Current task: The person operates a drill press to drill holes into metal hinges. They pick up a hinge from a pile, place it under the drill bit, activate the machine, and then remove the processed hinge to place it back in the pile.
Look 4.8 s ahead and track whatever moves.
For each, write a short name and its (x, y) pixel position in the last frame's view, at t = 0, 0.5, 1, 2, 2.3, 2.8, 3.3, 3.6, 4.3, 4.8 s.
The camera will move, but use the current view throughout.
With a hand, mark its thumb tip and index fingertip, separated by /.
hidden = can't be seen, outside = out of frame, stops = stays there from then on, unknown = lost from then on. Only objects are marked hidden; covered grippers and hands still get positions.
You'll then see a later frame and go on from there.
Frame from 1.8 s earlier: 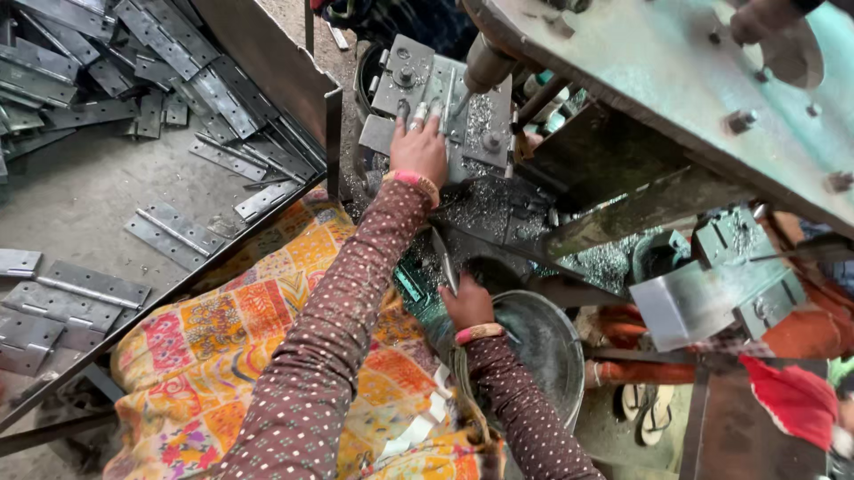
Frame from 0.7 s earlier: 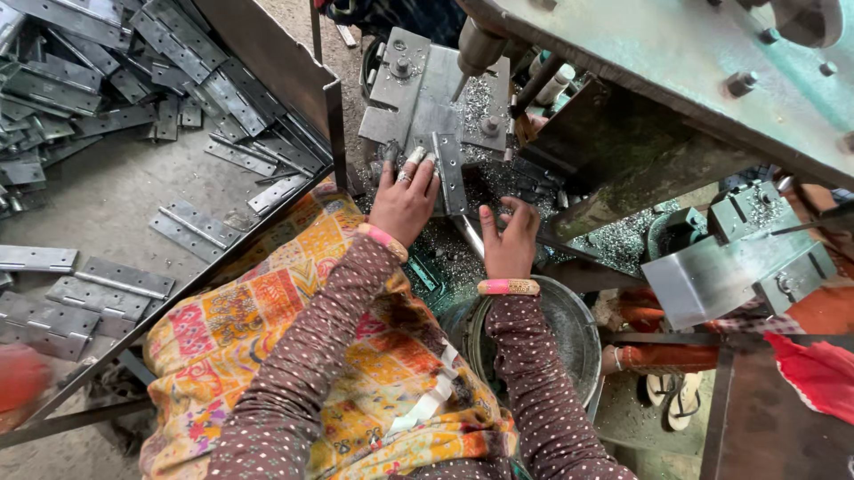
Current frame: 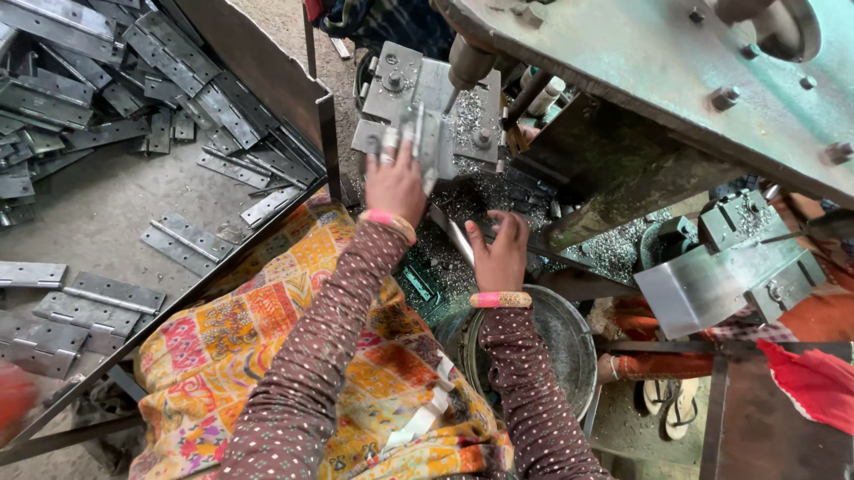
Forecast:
steel hinge: (419, 139) (433, 128) (431, 115) (438, 89) stops
steel hinge: hidden hidden hidden hidden hidden (200, 150) (238, 166) (382, 119) (432, 159) (438, 133)
metal drill press lever: (456, 236) (446, 255) (444, 257) (449, 265) (456, 263) (456, 261) (465, 260) (458, 249) (452, 240) (449, 256)
left hand: (433, 170)/(411, 147) (424, 170)/(422, 158) (421, 156)/(417, 147) (439, 126)/(435, 123) (379, 155)/(374, 144) (207, 141)/(159, 126) (242, 181)/(216, 152) (369, 140)/(384, 113) (437, 189)/(425, 171) (425, 175)/(422, 163)
right hand: (467, 223)/(493, 214) (440, 280)/(457, 266) (437, 291)/(455, 286) (442, 285)/(462, 282) (445, 282)/(471, 282) (442, 277)/(465, 281) (454, 281)/(478, 279) (450, 270)/(475, 268) (440, 270)/(473, 266) (441, 289)/(466, 283)

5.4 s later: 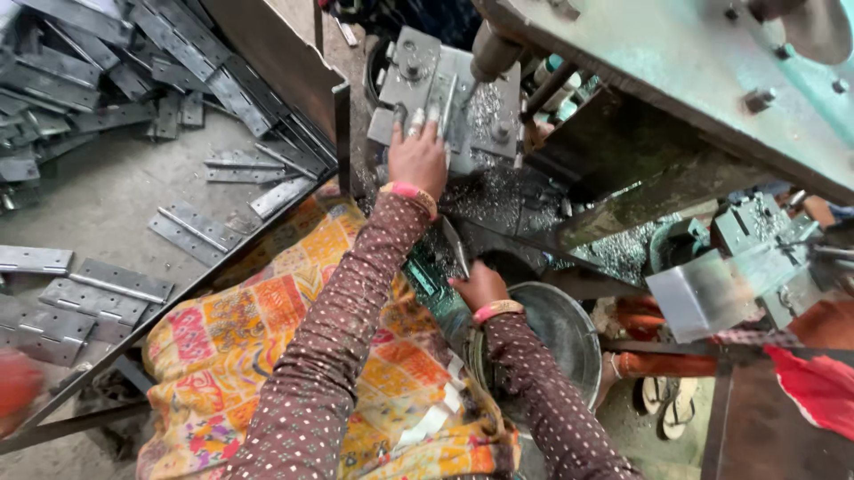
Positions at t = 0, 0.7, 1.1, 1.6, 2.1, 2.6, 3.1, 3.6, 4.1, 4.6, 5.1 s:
steel hinge: (447, 107) (450, 94) (448, 100) (452, 95) (455, 88) (438, 157) (417, 136) (443, 146) (445, 124) (447, 110) (449, 97)
left hand: (440, 150)/(437, 138) (445, 131)/(444, 128) (444, 142)/(439, 136) (438, 135)/(437, 134) (442, 132)/(439, 136) (440, 202)/(434, 188) (450, 141)/(446, 135) (444, 172)/(433, 155) (435, 159)/(434, 144) (439, 147)/(437, 136) (441, 148)/(437, 141)
right hand: (449, 279)/(469, 274) (455, 271)/(480, 264) (458, 271)/(483, 263) (457, 274)/(482, 268) (455, 283)/(478, 278) (449, 275)/(477, 269) (450, 275)/(477, 273) (449, 276)/(475, 270) (455, 271)/(476, 267) (451, 278)/(476, 272) (449, 284)/(474, 281)

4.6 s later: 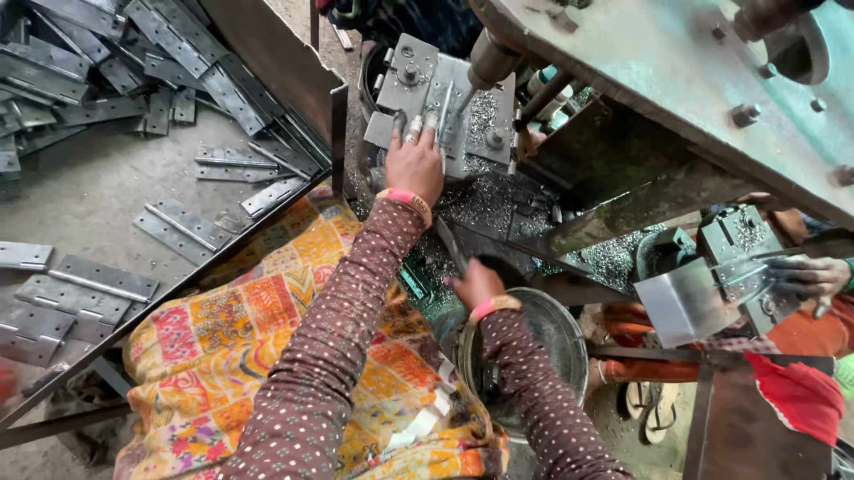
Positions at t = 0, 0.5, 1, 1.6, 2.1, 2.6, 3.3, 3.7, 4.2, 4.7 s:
steel hinge: (444, 115) (447, 102) (450, 83) stops
steel hinge: (237, 95) (237, 95) (237, 95) (237, 95) (237, 95) (228, 107) (231, 174) (423, 152) (441, 139) (444, 131)
metal drill press lever: (451, 248) (449, 254) (447, 258) (469, 228) (469, 228) (457, 217) (473, 224) (467, 228) (464, 232) (458, 236)
left hand: (436, 151)/(434, 139) (438, 151)/(435, 144) (434, 169)/(427, 152) (278, 269)/(269, 248) (257, 261)/(245, 240) (241, 135)/(211, 132) (221, 179)/(203, 168) (432, 197)/(435, 182) (436, 175)/(432, 165) (447, 166)/(434, 161)
right hand: (444, 281)/(469, 275) (442, 286)/(466, 284) (441, 284)/(460, 281) outside (451, 258)/(469, 238) (460, 229)/(474, 220) (467, 236)/(485, 224) (461, 245)/(480, 234) (460, 261)/(484, 253) (453, 267)/(475, 261)

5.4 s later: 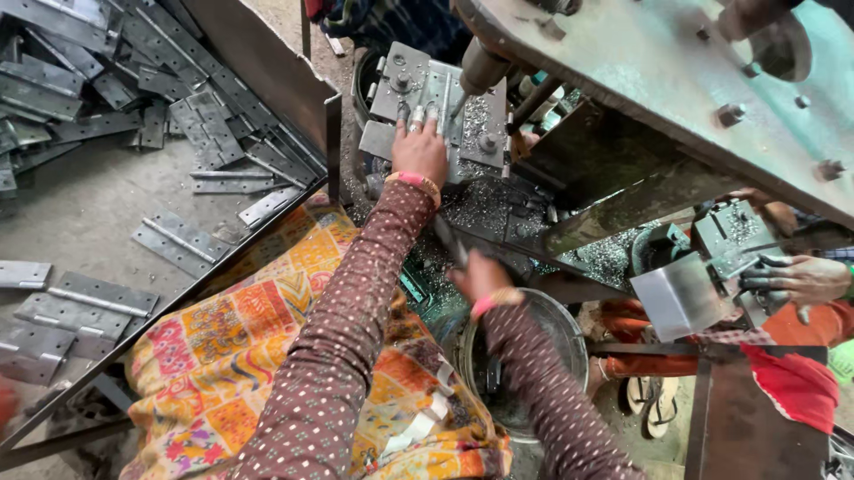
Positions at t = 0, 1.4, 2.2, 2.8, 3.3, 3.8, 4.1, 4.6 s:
steel hinge: (440, 104) (437, 161) (434, 144) (433, 140) (432, 128) (437, 119) (438, 106) (443, 86)
metal drill press lever: (454, 245) (458, 250) (457, 241) (454, 243) (455, 238) (453, 247) (443, 263) (450, 258)
left hand: (440, 149)/(436, 147) (455, 184)/(448, 180) (436, 166)/(428, 152) (429, 169)/(423, 160) (427, 163)/(423, 159) (430, 162)/(424, 152) (436, 153)/(431, 147) (436, 133)/(430, 139)
right hand: (450, 275)/(471, 268) (483, 227)/(509, 218) (464, 240)/(487, 232) (447, 271)/(468, 259) (449, 265)/(472, 255) (448, 272)/(471, 264) (440, 288)/(459, 279) (444, 282)/(463, 277)

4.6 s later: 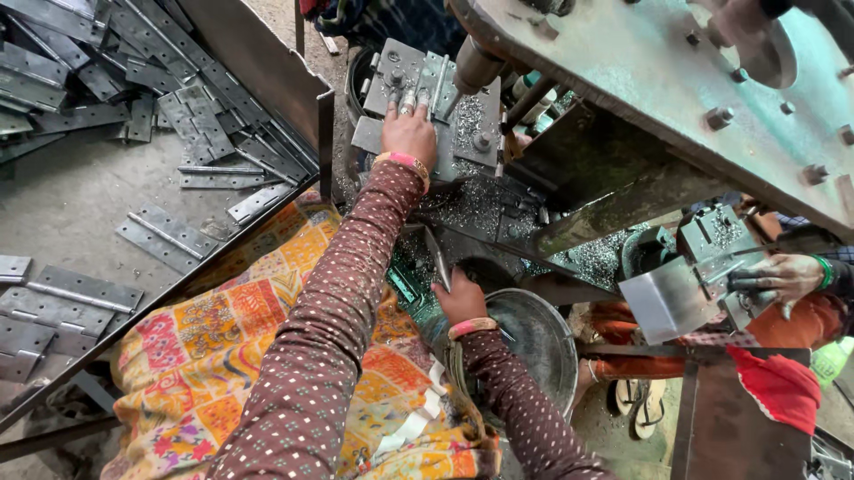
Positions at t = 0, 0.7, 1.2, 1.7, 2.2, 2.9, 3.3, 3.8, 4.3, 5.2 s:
steel hinge: (196, 124) (171, 111) (208, 95) (399, 141) (420, 150) (425, 121) (422, 124) (421, 124) (424, 109) (424, 191)
metal drill press lever: (438, 259) (442, 254) (440, 250) (440, 245) (441, 245) (434, 255) (442, 242) (438, 247) (435, 251) (454, 255)
left hand: (427, 134)/(421, 140) (196, 136)/(138, 123) (222, 131)/(203, 102) (407, 167)/(380, 135) (417, 168)/(410, 157) (429, 152)/(413, 142) (416, 160)/(408, 151) (414, 165)/(408, 155) (419, 154)/(411, 155) (419, 208)/(420, 185)
right hand: (431, 283)/(450, 278) (428, 272)/(451, 273) (430, 271)/(455, 268) (430, 269)/(456, 265) (432, 271)/(459, 267) (427, 279)/(451, 278) (435, 271)/(459, 262) (430, 274)/(454, 265) (427, 283)/(452, 274) (466, 231)/(491, 222)

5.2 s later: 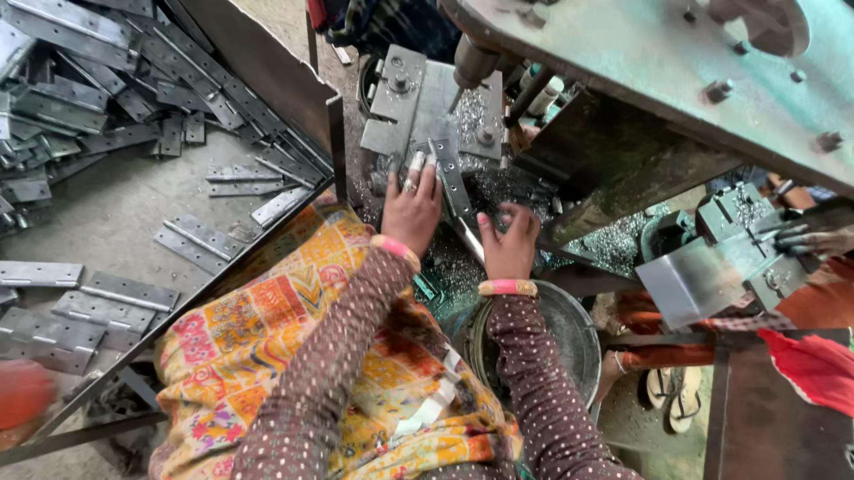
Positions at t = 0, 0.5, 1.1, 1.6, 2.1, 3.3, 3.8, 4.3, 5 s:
steel hinge: (438, 176) (411, 139) (432, 133) (438, 128) (436, 116) (438, 91) stops
steel hinge: (246, 180) (246, 180) (246, 180) (246, 180) (246, 180) (246, 180) (236, 195) (207, 214) (229, 162)
metal drill press lever: (470, 240) (462, 234) (452, 225) (452, 240) (448, 252) (452, 260) (462, 255) (459, 255) (461, 247)
left hand: (434, 195)/(433, 173) (430, 159)/(429, 128) (436, 151)/(428, 139) (432, 156)/(424, 148) (429, 157)/(426, 147) (400, 146)/(404, 132) (227, 211)/(221, 183) (212, 228)/(193, 212) (254, 184)/(203, 170)
right hand: (481, 216)/(505, 206) (476, 218)/(497, 210) (456, 232)/(481, 220) (447, 272)/(472, 257) (441, 277)/(464, 270) (444, 283)/(464, 275) (450, 273)/(471, 280) (447, 272)/(469, 280) (454, 268)/(475, 269)

